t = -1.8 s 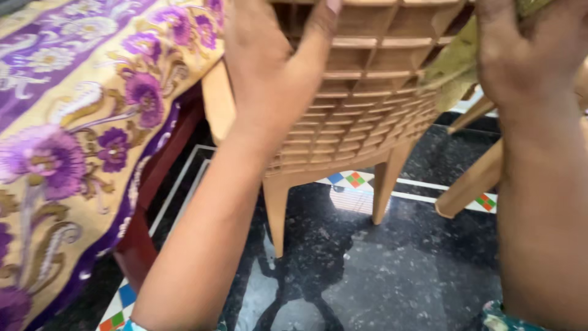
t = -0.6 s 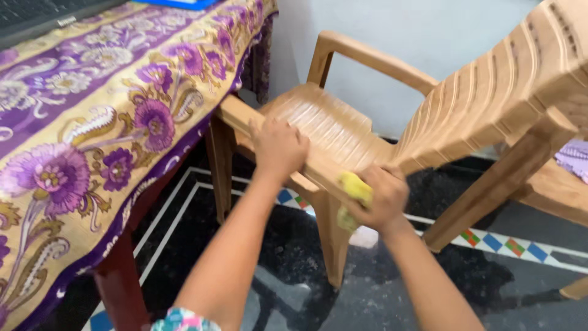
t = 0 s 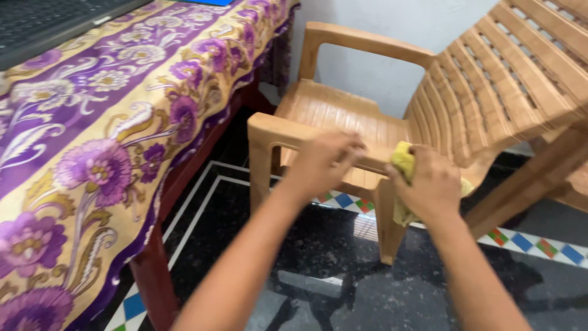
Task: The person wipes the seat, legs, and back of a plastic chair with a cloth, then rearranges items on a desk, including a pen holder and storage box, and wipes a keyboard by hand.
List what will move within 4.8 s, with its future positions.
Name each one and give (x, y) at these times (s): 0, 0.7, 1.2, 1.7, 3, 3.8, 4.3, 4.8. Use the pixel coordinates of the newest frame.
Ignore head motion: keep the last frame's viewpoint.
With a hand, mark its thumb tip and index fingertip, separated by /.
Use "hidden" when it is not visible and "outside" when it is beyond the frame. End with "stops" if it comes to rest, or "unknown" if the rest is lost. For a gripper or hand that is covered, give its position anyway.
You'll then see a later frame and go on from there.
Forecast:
tan plastic armchair: (400, 138) (382, 160) (373, 154) (369, 156) (367, 161) (273, 178) stops
yellow cleaning cloth: (403, 175) (375, 179) (377, 177) (366, 181) (312, 179) (302, 208) (149, 291) (182, 306)
left hand: (360, 155)/(361, 147) (58, 258)/outside (0, 248)/outside outside (16, 245)/outside outside outside outside
right hand: (388, 166)/(414, 150) (343, 176)/(375, 157) (347, 174)/(372, 155) (337, 185)/(363, 164) (293, 192)/(302, 159) (301, 201)/(321, 191) (147, 268)/(157, 248) outside/(165, 306)

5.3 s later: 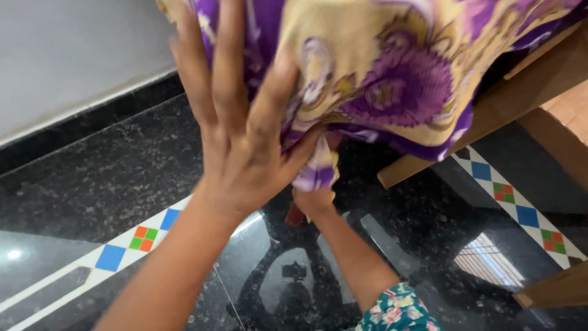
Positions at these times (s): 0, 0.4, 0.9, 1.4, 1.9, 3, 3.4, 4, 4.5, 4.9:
yellow cleaning cloth: (331, 179) (285, 208) (341, 152) (306, 194) (311, 159) (325, 176) (329, 182) (356, 166) outside outside
left hand: (315, 129)/(284, 60) (227, 196)/(209, 160) (239, 187)/(232, 162) (286, 197)/(284, 171) (298, 186)/(295, 161) (314, 186)/(318, 173) (318, 189)/(323, 178) (329, 199)/(335, 192) (456, 179)/(496, 109) outside
right hand: (300, 173)/(304, 155) (279, 226)/(274, 219) (304, 166)/(319, 149) (300, 193)/(319, 176) (317, 152)/(320, 145) (353, 101)/(354, 82) (330, 176)/(327, 164) (383, 165)/(369, 152) outside outside

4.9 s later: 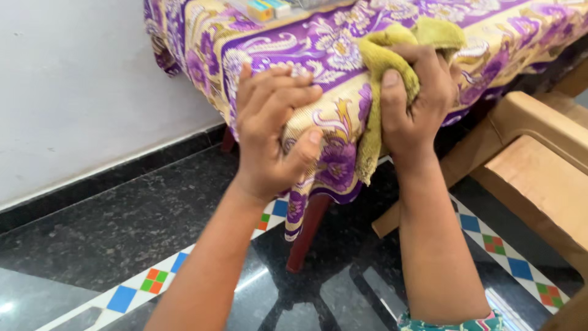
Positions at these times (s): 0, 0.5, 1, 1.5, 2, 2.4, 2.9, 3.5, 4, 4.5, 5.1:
tan plastic armchair: (542, 179) (542, 179) (542, 179) (542, 179) (542, 179) (542, 179) (542, 179) outside outside outside outside
yellow cleaning cloth: (390, 69) (408, 48) (404, 38) outside hidden hidden hidden hidden hidden hidden hidden
left hand: (318, 130)/(316, 95) (317, 130)/(315, 93) (314, 125)/(317, 97) (328, 75)/(312, 79) (304, 94)/(307, 66) unknown
right hand: (386, 73)/(389, 53) (394, 76)/(396, 61) (393, 83)/(396, 72) (398, 46)/(409, 15) outside unknown

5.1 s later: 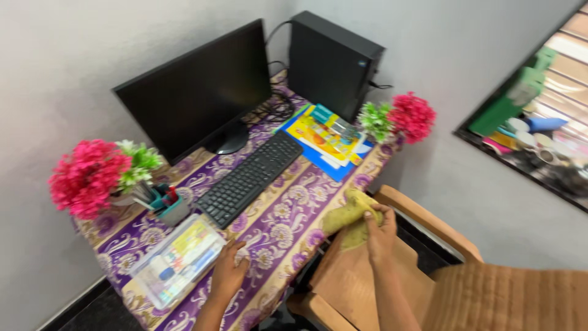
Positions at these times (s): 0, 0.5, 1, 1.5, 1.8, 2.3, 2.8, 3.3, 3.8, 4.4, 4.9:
yellow cleaning cloth: (353, 215) (280, 216) (273, 208) (276, 203) (271, 201) (244, 201) stops
teal and grey pen holder: (172, 207) (172, 207) (172, 207) (179, 199) (178, 197) (172, 188) (175, 194) (173, 188) stops
left hand: (247, 259)/(243, 243) (216, 260)/(217, 245) (195, 243)/(162, 232) (188, 206)/(145, 205) (186, 206)/(154, 199) (171, 202)/(162, 197) (160, 207)/(153, 197) (159, 200)/(148, 186) (156, 196)/(140, 182) (161, 215)/(139, 195) (148, 253)/(112, 258)
right hand: (367, 214)/(371, 209) (287, 249)/(285, 225) (283, 242)/(278, 222) (282, 240)/(279, 214) (274, 221)/(272, 211) (180, 192)/(169, 173) (168, 186)/(165, 179) (169, 171)/(158, 162) (161, 173)/(151, 169) (170, 179)/(153, 169) (197, 185)/(185, 165)

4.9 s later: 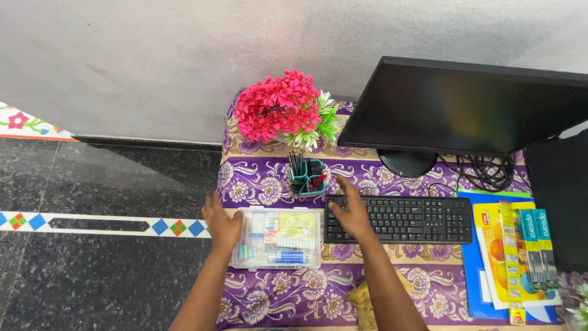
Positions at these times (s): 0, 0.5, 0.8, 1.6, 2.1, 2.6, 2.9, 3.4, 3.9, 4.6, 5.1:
yellow cleaning cloth: (369, 296) (369, 296) (369, 296) (369, 296) (369, 296) (390, 327) (387, 324) (367, 323) outside outside outside
left hand: (241, 214)/(215, 192) (232, 247)/(215, 226) (236, 253)/(229, 233) (237, 257)/(227, 235) (250, 266)/(225, 235) (294, 277)/(290, 244) (329, 290)/(330, 254) (352, 315)/(355, 281) outside/(364, 313) outside outside
right hand: (329, 204)/(339, 173) (309, 202)/(313, 156) (301, 199)/(309, 154) (312, 259)/(318, 244) (317, 273)/(325, 251) (367, 297)/(376, 280) (381, 305)/(391, 290) outside/(427, 325) outside outside outside

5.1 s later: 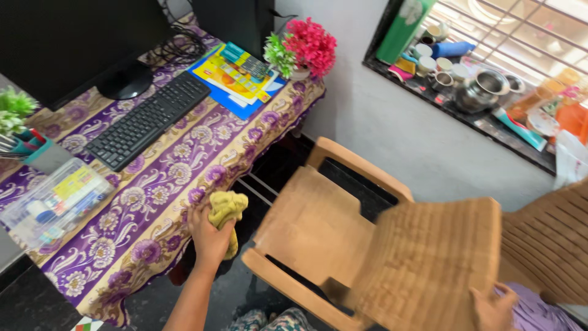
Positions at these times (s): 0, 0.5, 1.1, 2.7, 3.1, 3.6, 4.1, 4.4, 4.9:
tan plastic armchair: (372, 253) (362, 242) (362, 242) hidden hidden hidden hidden hidden hidden
yellow cleaning cloth: (227, 213) (213, 200) (198, 133) (222, 114) stops
left hand: (234, 220)/(212, 202) (212, 207)/(199, 193) (173, 132)/(171, 119) (165, 170)/(146, 174) unknown
right hand: (461, 279)/(494, 275) (340, 196)/(366, 176) (196, 137)/(208, 116) (226, 122)/(226, 120) (225, 123)/(226, 122) (251, 120)/(252, 118) (283, 122)/(282, 121) (230, 82)/(227, 81) (186, 95)/(179, 84)

